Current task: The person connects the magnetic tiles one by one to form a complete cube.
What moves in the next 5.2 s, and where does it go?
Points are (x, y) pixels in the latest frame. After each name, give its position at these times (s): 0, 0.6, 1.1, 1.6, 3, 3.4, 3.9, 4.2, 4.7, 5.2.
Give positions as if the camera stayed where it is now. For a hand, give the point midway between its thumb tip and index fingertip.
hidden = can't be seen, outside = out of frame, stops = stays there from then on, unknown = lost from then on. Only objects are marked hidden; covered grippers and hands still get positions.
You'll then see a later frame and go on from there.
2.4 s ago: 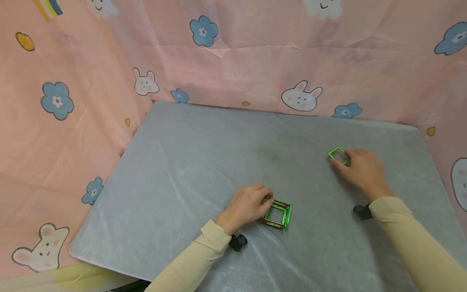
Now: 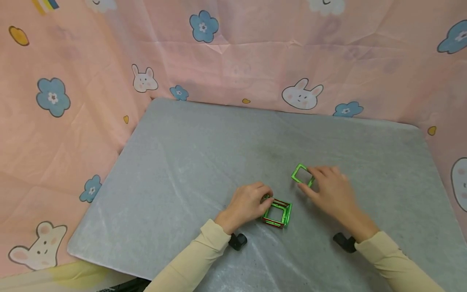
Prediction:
green square magnetic tile: (304, 176) (293, 182) (287, 187) (284, 189) (280, 199) (279, 202) (278, 204) (278, 205) (278, 206) (276, 209)
right hand: (309, 177) (300, 183) (293, 188) (290, 190) (287, 199) (286, 202) (286, 205) (285, 205) (284, 206) (282, 209)

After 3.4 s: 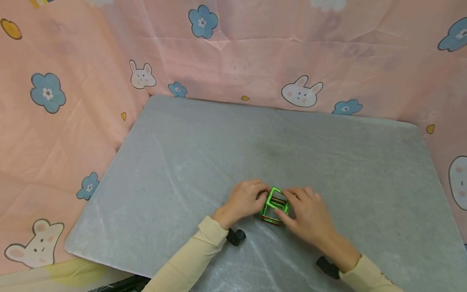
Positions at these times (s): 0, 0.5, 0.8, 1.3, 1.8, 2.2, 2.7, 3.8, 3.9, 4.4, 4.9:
left hand: (275, 191) (275, 191) (276, 190) (276, 190) (276, 192) (276, 192) (277, 192) (276, 193) (276, 193) (276, 194) (279, 200)
right hand: (285, 200) (285, 203) (284, 203) (283, 204) (281, 207) stops

